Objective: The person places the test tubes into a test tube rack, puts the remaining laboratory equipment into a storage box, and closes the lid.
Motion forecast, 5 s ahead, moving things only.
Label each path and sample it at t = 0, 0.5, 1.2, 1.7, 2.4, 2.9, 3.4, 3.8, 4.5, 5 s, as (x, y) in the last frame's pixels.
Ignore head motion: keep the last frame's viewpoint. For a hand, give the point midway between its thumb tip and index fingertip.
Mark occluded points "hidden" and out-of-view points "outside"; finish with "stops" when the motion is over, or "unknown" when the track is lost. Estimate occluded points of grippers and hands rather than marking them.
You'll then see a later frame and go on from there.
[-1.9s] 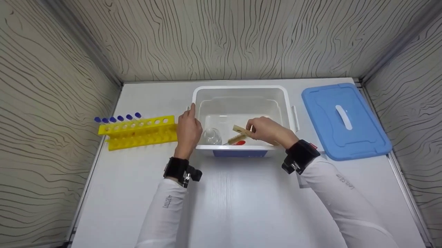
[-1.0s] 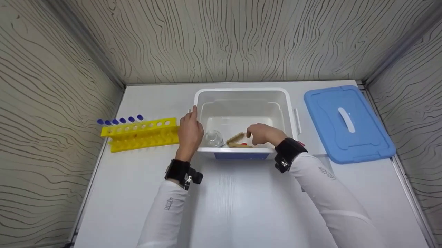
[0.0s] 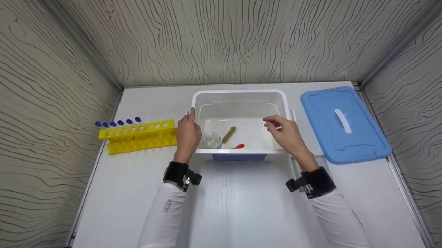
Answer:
square wire gauze with white center: (311, 171) (311, 171) (311, 171) (311, 171) (311, 173) (313, 175) (314, 175) (313, 173) (314, 145) (324, 119)
right hand: (270, 127) (312, 124) (315, 152) (307, 166) (305, 171) (306, 171) (311, 166) (316, 162) (329, 140) (346, 117)

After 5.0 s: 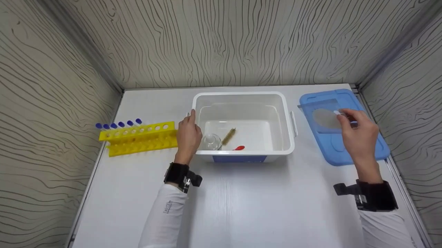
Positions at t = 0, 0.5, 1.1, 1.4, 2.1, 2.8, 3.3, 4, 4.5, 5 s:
square wire gauze with white center: (325, 118) (306, 104) (273, 112) (265, 116) (261, 133) (258, 144) (255, 144) stops
right hand: (345, 119) (327, 108) (288, 113) (278, 116) (267, 130) (262, 141) (260, 143) (260, 138) (262, 133) (274, 127)

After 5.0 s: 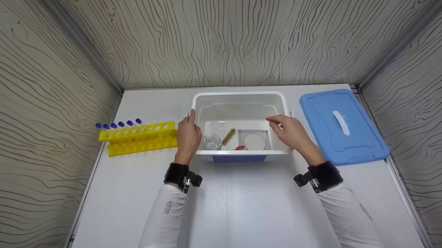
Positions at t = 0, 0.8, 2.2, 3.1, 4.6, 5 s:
blue box lid with white handle: (342, 125) (342, 125) (342, 125) (333, 134) (326, 150) (326, 150)
right hand: (274, 127) (311, 128) (329, 148) (320, 159) (325, 155) (327, 148)

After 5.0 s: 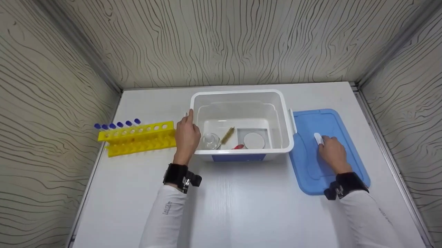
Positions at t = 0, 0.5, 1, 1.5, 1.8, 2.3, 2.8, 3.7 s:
blue box lid with white handle: (325, 148) (325, 148) (328, 152) (331, 153) (335, 152) (345, 141) (347, 125) (309, 116)
right hand: (327, 147) (326, 151) (327, 156) (331, 157) (336, 155) (348, 143) (351, 127) (314, 119)

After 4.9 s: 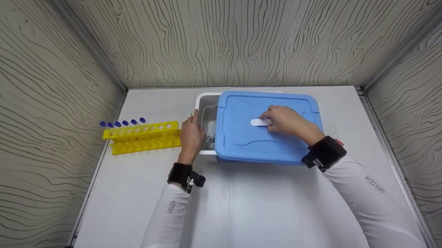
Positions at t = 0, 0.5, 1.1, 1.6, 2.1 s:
right hand: (270, 129) (262, 127) (277, 116) (314, 114) (312, 120)

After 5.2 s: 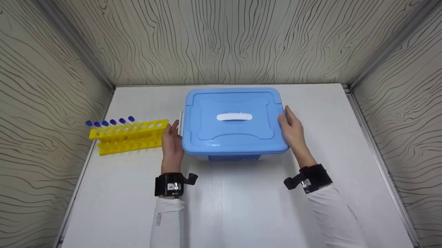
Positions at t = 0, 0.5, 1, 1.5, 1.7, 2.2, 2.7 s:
left hand: (180, 128) (180, 127) (182, 127) (184, 124) (184, 123) (187, 123) (195, 125)
right hand: (290, 116) (303, 121) (302, 122) (301, 120) (301, 119) (298, 117) (289, 120)

